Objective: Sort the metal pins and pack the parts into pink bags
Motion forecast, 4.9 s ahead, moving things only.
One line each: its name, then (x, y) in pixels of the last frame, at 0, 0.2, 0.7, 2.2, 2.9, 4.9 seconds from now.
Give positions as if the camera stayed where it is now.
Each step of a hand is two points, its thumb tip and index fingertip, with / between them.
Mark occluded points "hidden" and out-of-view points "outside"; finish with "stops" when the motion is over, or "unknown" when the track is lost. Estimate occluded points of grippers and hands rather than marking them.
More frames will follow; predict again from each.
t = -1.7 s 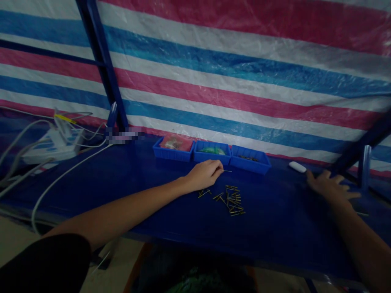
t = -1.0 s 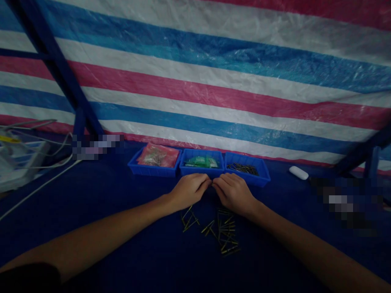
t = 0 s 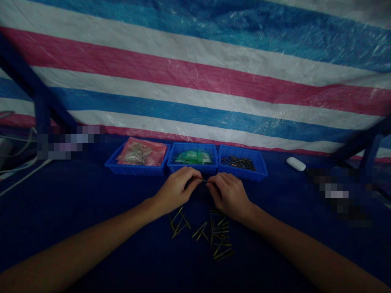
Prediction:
thin metal pin: (204, 181) (205, 180) (205, 181) (206, 182) (209, 176) (207, 173)
left hand: (199, 179)/(202, 180) (200, 179)/(200, 184) (201, 181)/(202, 183) (202, 182)/(205, 180) (205, 173)/(202, 177) (201, 172)/(200, 174)

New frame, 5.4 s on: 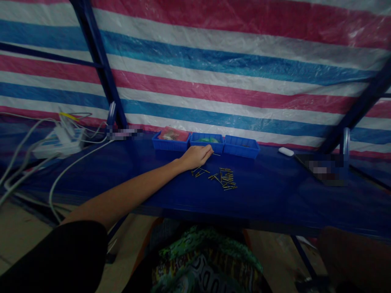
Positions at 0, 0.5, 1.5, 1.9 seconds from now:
thin metal pin: (216, 155) (214, 153) (210, 143) (212, 144)
left hand: (211, 153)/(209, 155) (211, 153)/(211, 152) (208, 141)/(206, 146) (209, 144)/(209, 144)

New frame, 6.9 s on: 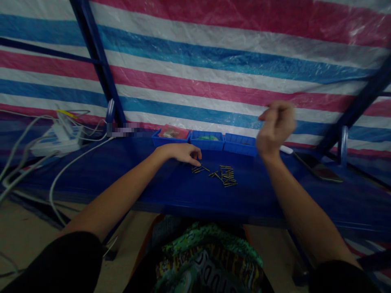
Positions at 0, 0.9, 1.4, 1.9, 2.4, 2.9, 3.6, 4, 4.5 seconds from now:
thin metal pin: hidden (209, 143) (209, 142) (210, 140) (211, 140) (224, 134) hidden hidden hidden
thin metal pin: hidden hidden hidden hidden hidden hidden (210, 164) (212, 161) (210, 149)
left hand: (198, 165)/(199, 162) (207, 143)/(208, 142) (206, 142)/(206, 145) (207, 141)/(207, 145) (207, 141)/(207, 142) (210, 150)/(206, 153) (206, 166)/(205, 166) (207, 160)/(207, 161) (208, 148)/(209, 150)

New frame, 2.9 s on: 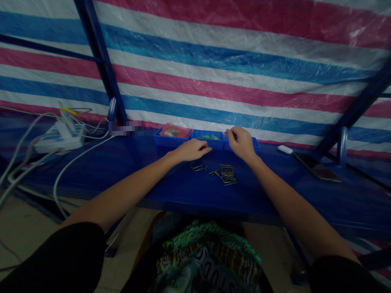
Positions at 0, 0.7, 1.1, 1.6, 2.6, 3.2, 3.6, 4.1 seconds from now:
thin metal pin: hidden (210, 163) (213, 160) (211, 149) stops
left hand: (211, 150)/(207, 153) (206, 165)/(206, 165) (207, 159)/(208, 160) (209, 147)/(210, 150) (209, 149)/(211, 150) (209, 151)/(208, 155) (209, 151)/(208, 154) (208, 147)/(208, 153)
right hand: (227, 131)/(228, 139) (249, 135)/(251, 137) (218, 143)/(219, 144) (212, 150)/(212, 152) (214, 151)/(212, 155) (216, 151)/(213, 154) (215, 151)/(214, 156) (213, 151)/(212, 150)

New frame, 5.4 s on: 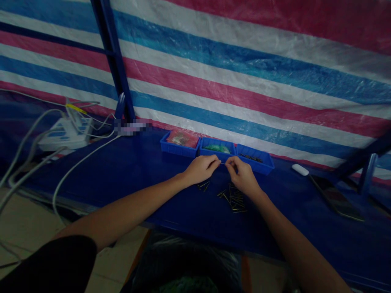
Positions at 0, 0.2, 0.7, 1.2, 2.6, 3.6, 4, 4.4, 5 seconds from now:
thin metal pin: (223, 164) (223, 164) (223, 164) (222, 164) (265, 146) hidden hidden hidden hidden
pile of metal pins: (234, 198) (234, 198) (234, 198) (234, 198) (234, 198) (237, 206) (227, 191) (219, 179) (213, 179)
left hand: (220, 162)/(219, 167) (220, 165)/(222, 162) (219, 162)/(219, 163) (219, 162)/(219, 165) (216, 174)/(213, 169) (247, 216)/(258, 203) (224, 186)/(232, 183) (222, 187)/(229, 180) (212, 171)/(212, 170)
right hand: (226, 165)/(225, 166) (227, 164)/(226, 167) (226, 165)/(225, 167) (225, 166)/(225, 165) (270, 148)/(268, 155) (232, 160)/(229, 163) (229, 164)/(228, 168) (223, 171)/(221, 169) (218, 187)/(220, 182)

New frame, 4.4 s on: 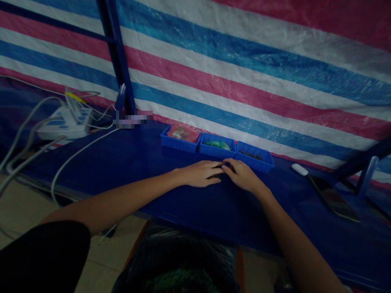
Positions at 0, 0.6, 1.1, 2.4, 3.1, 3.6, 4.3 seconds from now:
left hand: (221, 183)/(228, 176) (212, 167)/(212, 166) (213, 169)/(213, 166) (216, 163)/(213, 165) stops
right hand: (223, 167)/(221, 165) (217, 182)/(219, 177) (222, 180)/(224, 183) (220, 170)/(220, 168) (220, 170)/(219, 167) (221, 167)/(221, 170) (222, 165)/(222, 168)

